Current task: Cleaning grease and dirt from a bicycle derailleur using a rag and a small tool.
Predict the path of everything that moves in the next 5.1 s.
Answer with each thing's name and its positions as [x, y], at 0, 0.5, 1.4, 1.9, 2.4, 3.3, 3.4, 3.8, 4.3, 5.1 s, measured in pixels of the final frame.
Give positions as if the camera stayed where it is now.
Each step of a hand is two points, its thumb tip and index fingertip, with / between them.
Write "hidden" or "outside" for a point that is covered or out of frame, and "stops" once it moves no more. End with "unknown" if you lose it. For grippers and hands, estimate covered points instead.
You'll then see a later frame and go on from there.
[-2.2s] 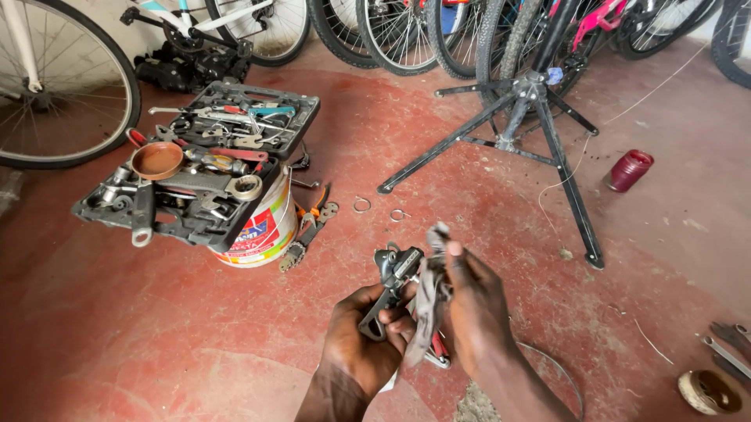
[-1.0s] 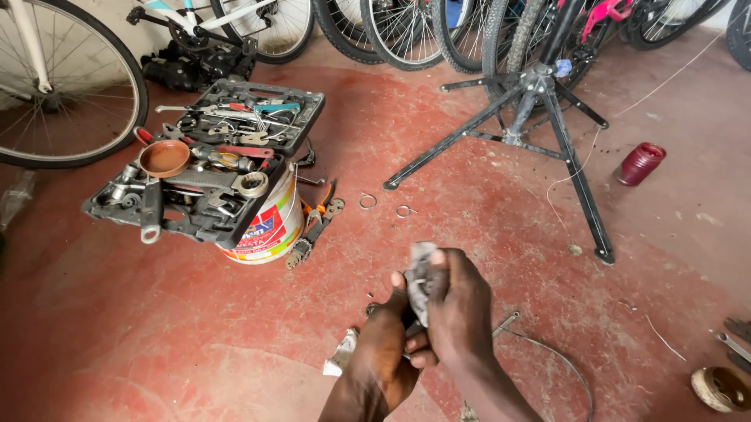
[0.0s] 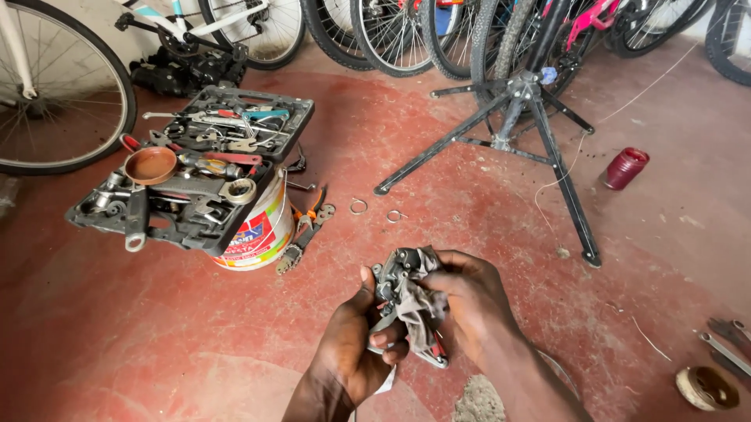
grey rag: [419, 301] [426, 290] [436, 338] [430, 329] [425, 333] [414, 326] [412, 328] [427, 338] [426, 311] [405, 313]
left hand: [359, 269]/[392, 294] [354, 267]/[388, 286] [363, 270]/[402, 291] [351, 268]/[397, 282] [357, 269]/[387, 287] [370, 269]/[404, 282] [367, 266]/[402, 278] [375, 274]/[399, 284] [357, 265]/[387, 282] [376, 270]/[395, 286]
right hand: [429, 283]/[418, 262] [461, 271]/[449, 260] [423, 285]/[420, 277] [426, 277]/[420, 266] [414, 285]/[408, 270] [418, 282]/[413, 278] [409, 284]/[406, 280] [420, 281]/[412, 287] [411, 262]/[411, 241] [403, 271]/[404, 261]

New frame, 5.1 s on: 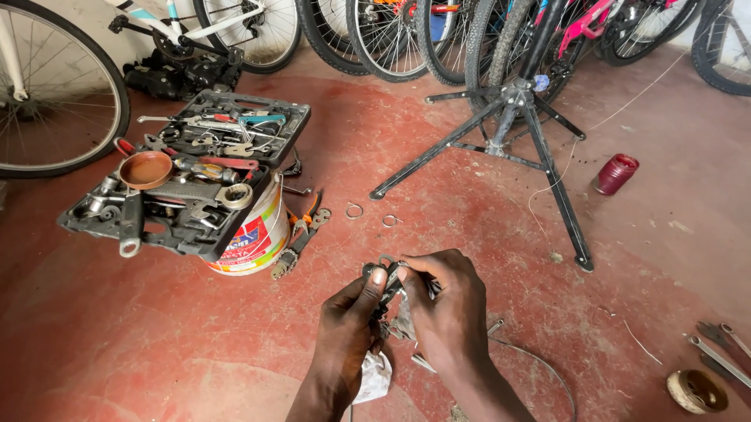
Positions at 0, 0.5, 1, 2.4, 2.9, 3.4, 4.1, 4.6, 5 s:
bicycle derailleur: [386, 287] [390, 299] [404, 306] [405, 291] [413, 311] [384, 301] [394, 266] [367, 297] [390, 292]
grey rag: [405, 319] [402, 335] [421, 344] [431, 307] [441, 308] [397, 296] [413, 290] [414, 277] [380, 297]
left hand: [376, 275]/[395, 291] [388, 286]/[401, 303] [409, 308]/[416, 310] [409, 307]/[411, 279] [430, 331]/[422, 299] [408, 321]/[370, 272] [386, 287]/[386, 254] [318, 268]/[374, 260] [340, 273]/[389, 263]
right hand: [403, 276]/[404, 267] [418, 288]/[410, 279] [419, 279]/[413, 271] [422, 283]/[417, 274] [447, 252]/[443, 248] [403, 294]/[413, 284] [414, 271]/[402, 267] [442, 243]/[426, 239] [392, 315]/[382, 280]

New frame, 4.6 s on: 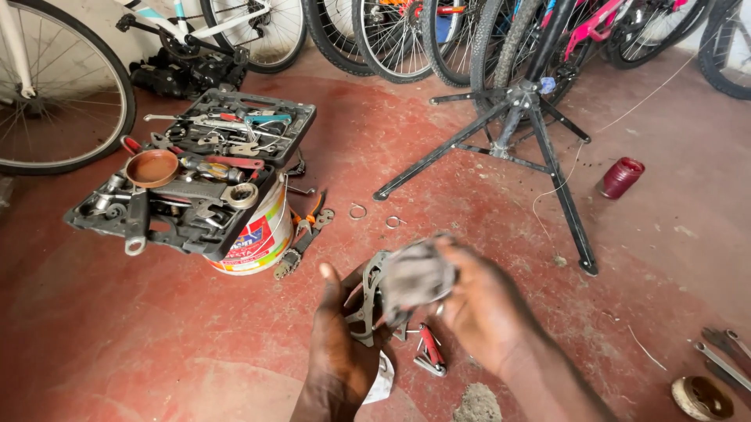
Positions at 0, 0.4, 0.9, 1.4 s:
bicycle derailleur: [370, 299] [392, 294] [408, 299] [392, 277]
grey rag: [417, 279] [382, 298] [446, 268] [373, 326]
left hand: [321, 269]/[376, 261] [343, 275]/[392, 265] [390, 286]/[414, 272] [333, 275]/[391, 265]
right hand: [445, 245]/[429, 242] [394, 317]/[385, 282] [458, 278]/[459, 234] [393, 321]/[391, 304]

